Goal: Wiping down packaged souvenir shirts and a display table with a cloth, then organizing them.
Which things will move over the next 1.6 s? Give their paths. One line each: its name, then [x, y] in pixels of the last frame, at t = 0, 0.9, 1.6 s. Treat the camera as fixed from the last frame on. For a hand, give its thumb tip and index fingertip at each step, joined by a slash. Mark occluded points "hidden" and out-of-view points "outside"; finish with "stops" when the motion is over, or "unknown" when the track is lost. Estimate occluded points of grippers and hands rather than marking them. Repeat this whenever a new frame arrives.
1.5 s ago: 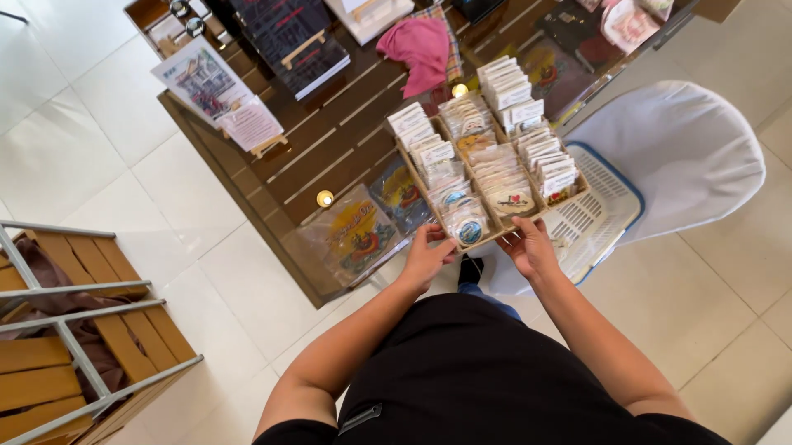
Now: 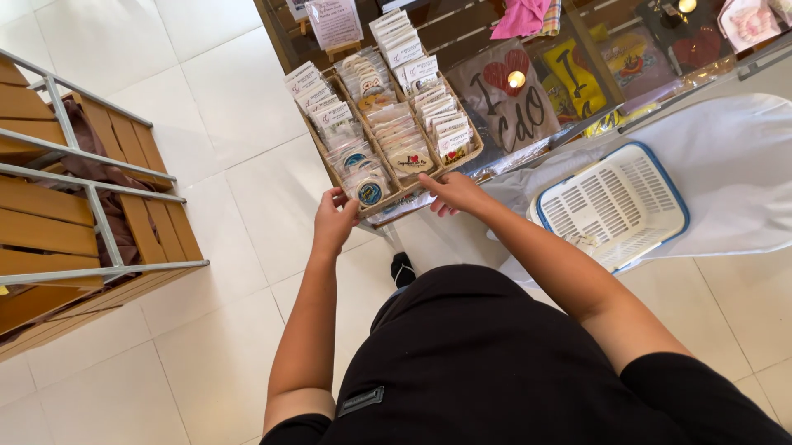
woven tray of packaged souvenirs: [382, 126] [397, 120] [440, 127]
left hand: [357, 202]/[343, 190] [371, 211]/[344, 176] [491, 184]/[506, 155]
right hand: [419, 175]/[434, 197] [480, 149]/[486, 130] [542, 161]/[545, 148]

